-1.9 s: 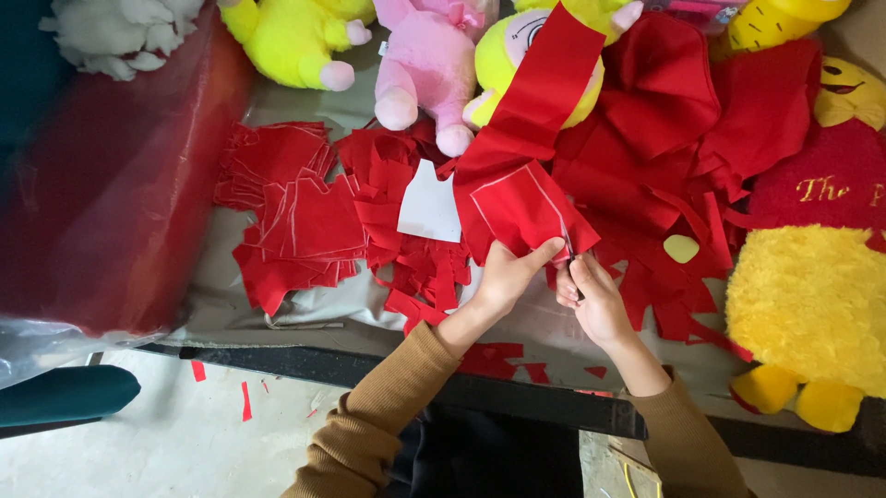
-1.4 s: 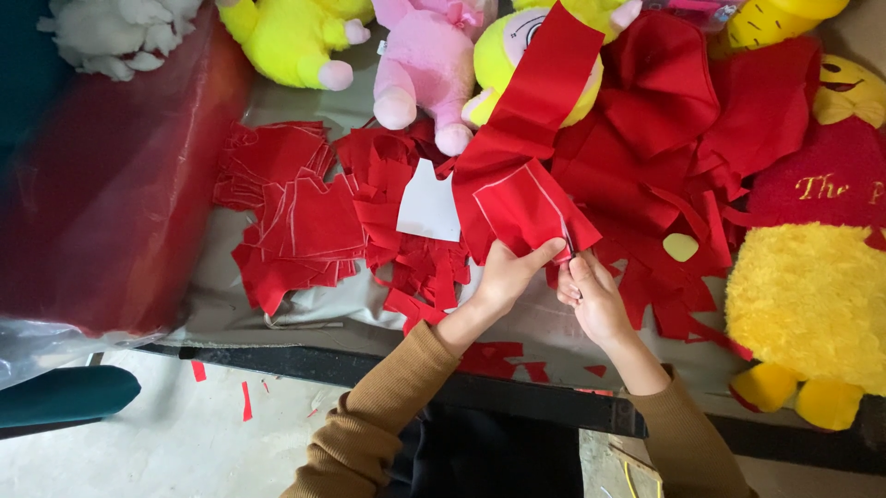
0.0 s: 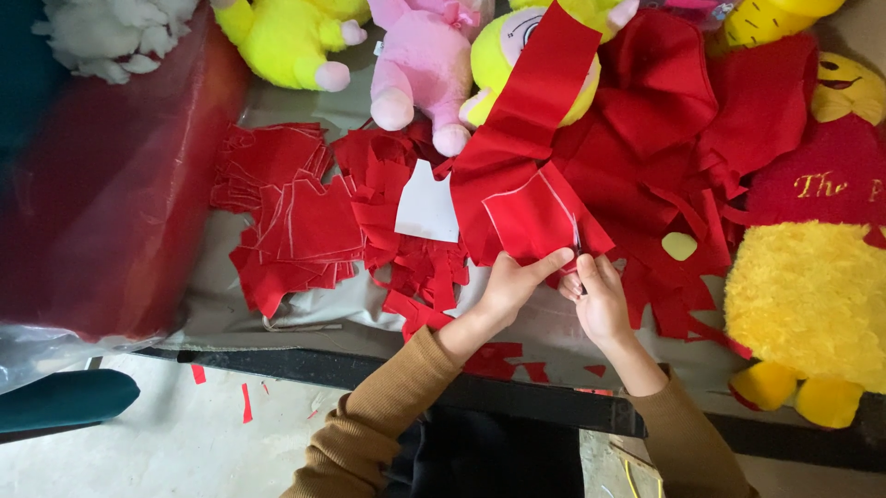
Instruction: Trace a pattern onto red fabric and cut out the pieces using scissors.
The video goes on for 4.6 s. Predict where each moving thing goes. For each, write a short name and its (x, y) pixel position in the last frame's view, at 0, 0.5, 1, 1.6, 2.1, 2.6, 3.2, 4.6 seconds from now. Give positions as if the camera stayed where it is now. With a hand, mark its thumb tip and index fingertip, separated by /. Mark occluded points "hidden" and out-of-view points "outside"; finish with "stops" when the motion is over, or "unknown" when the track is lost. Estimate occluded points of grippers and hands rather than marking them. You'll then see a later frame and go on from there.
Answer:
left hand: (577, 252)/(559, 248) (581, 250)/(561, 249) (566, 229)/(552, 227) (562, 239)/(550, 238) (565, 239)/(552, 240) (566, 241)/(552, 241) (559, 230)/(542, 221) (555, 237)/(541, 246)
right hand: (584, 255)/(586, 275) (584, 255)/(585, 275) (579, 255)/(574, 268) (572, 261)/(563, 275) (573, 258)/(564, 278) (575, 259)/(567, 277) (578, 259)/(564, 268) (570, 258)/(558, 266)

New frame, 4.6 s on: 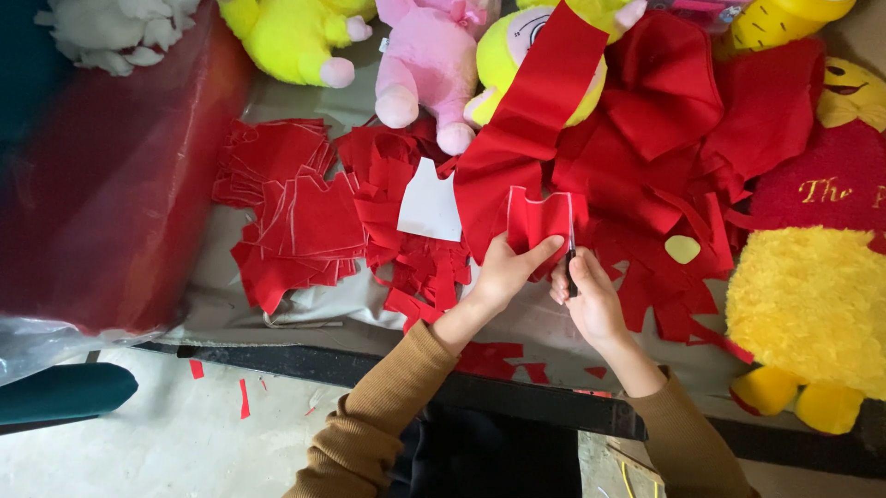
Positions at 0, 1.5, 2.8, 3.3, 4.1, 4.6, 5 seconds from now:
red fabric piece with white outline: (541, 225) (553, 235) (557, 238) (560, 241) (562, 244) (554, 246) (545, 257)
small black-handled scissors: (570, 257) (585, 251) (591, 249) (597, 244) (597, 245) (582, 248) (569, 262)
left hand: (559, 237)/(544, 246) (574, 250)/(560, 252) (582, 254)/(567, 259) (586, 257)/(567, 262) (592, 264)/(574, 260) (555, 243)/(551, 179) (560, 255)/(557, 214)
right hand: (573, 258)/(561, 266) (589, 257)/(577, 266) (594, 255)/(581, 268) (599, 252)/(587, 266) (599, 253)/(585, 265) (591, 260)/(570, 264) (580, 272)/(559, 278)

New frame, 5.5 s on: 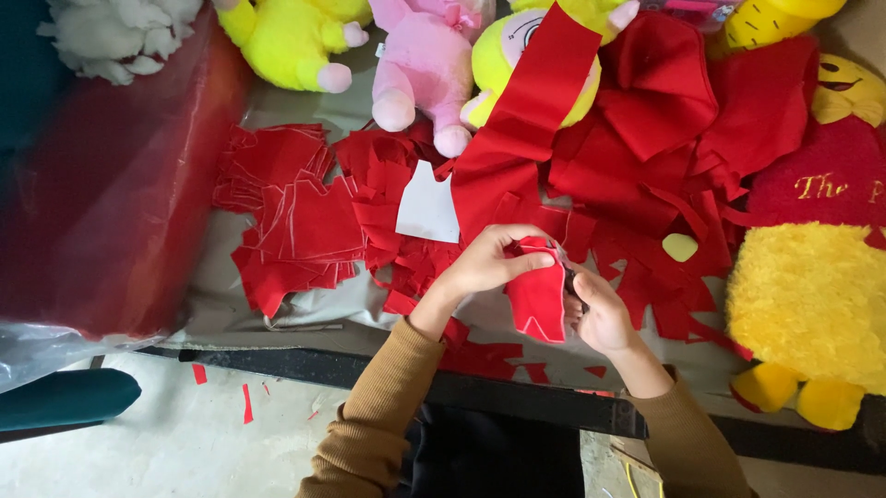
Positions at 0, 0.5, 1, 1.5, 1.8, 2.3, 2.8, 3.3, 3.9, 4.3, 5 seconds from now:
red fabric piece with white outline: (537, 288) (541, 286) (535, 287) (537, 287) (543, 282) (547, 250) (568, 248) (560, 253) (553, 248) (539, 269) (552, 269)
small black-handled scissors: (569, 271) (570, 268) (567, 264) (566, 263) (574, 253) (600, 238) (628, 238) (618, 250) (600, 242) (575, 245) (578, 258)
left hand: (557, 264)/(564, 251) (559, 258)/(561, 245) (559, 256)/(563, 243) (558, 256)/(561, 247) (560, 256)/(561, 248) (536, 214)/(533, 209) (500, 193)/(502, 175) (557, 241)/(558, 232) (546, 221)/(548, 219) (555, 244)/(557, 243) (570, 253)/(574, 245)
right hand: (577, 279)/(558, 292) (579, 277)/(561, 291) (573, 275)/(560, 290) (572, 273)/(558, 284) (580, 266)/(569, 278) (578, 251)/(581, 248) (607, 244)/(605, 239) (594, 254)/(595, 252) (575, 254)/(576, 249) (576, 256)/(563, 252) (575, 268)/(572, 264)

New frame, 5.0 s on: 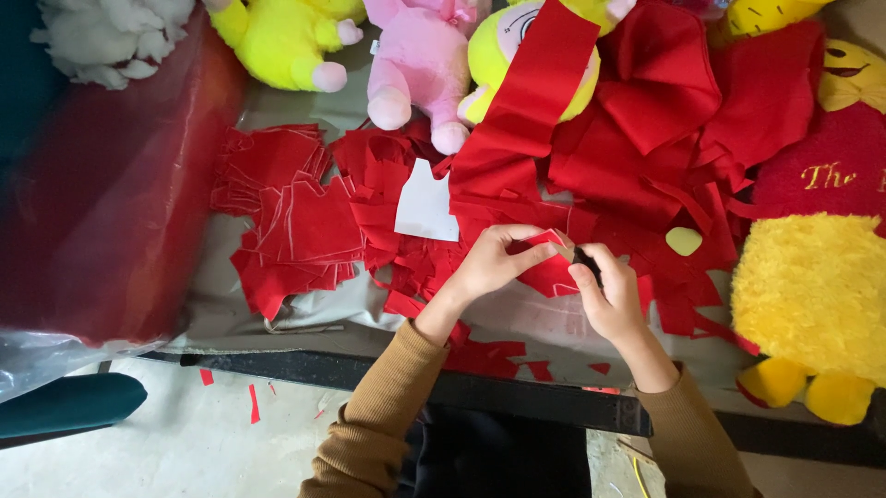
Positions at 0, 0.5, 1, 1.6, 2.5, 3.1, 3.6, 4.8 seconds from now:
red fabric piece with white outline: (550, 266) (552, 267) (554, 270) (556, 272) (546, 245) (546, 253) (553, 242) (554, 214)
small black-handled scissors: (577, 253) (578, 252) (579, 252) (580, 252) (631, 235) (617, 238) (629, 232) (653, 230)
left hand: (567, 249)/(571, 241) (568, 250)/(572, 244) (570, 251)/(574, 244) (573, 256)/(577, 248) (521, 205)/(532, 209) (545, 218)/(538, 220) (550, 242)/(542, 226) (565, 238)/(552, 237)
right hand: (574, 264)/(571, 260) (574, 262)/(572, 262) (578, 261)/(572, 264) (580, 261)/(573, 266) (595, 249)/(609, 236) (607, 254)/(604, 237) (602, 241)/(614, 233) (654, 236)/(635, 221)

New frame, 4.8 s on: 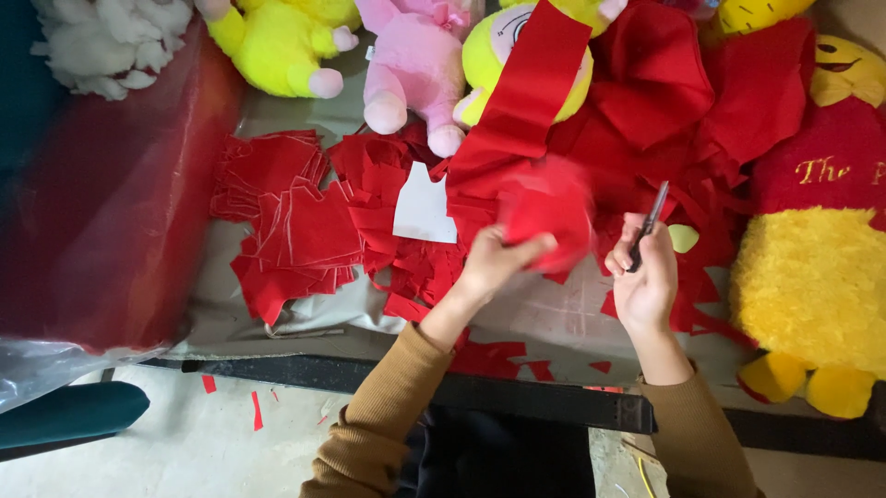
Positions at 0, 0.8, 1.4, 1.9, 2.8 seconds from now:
red fabric piece with white outline: (548, 214) (509, 220) (517, 224) stops
small black-handled scissors: (647, 228) (558, 253) (559, 258) stops
left hand: (559, 238)/(547, 237) (525, 225)/(525, 203) (549, 242)/(540, 218) (546, 244)/(546, 231) (546, 245)/(545, 230)
right hand: (647, 233)/(629, 219) (554, 265)/(552, 248) (557, 263)/(554, 249) stops

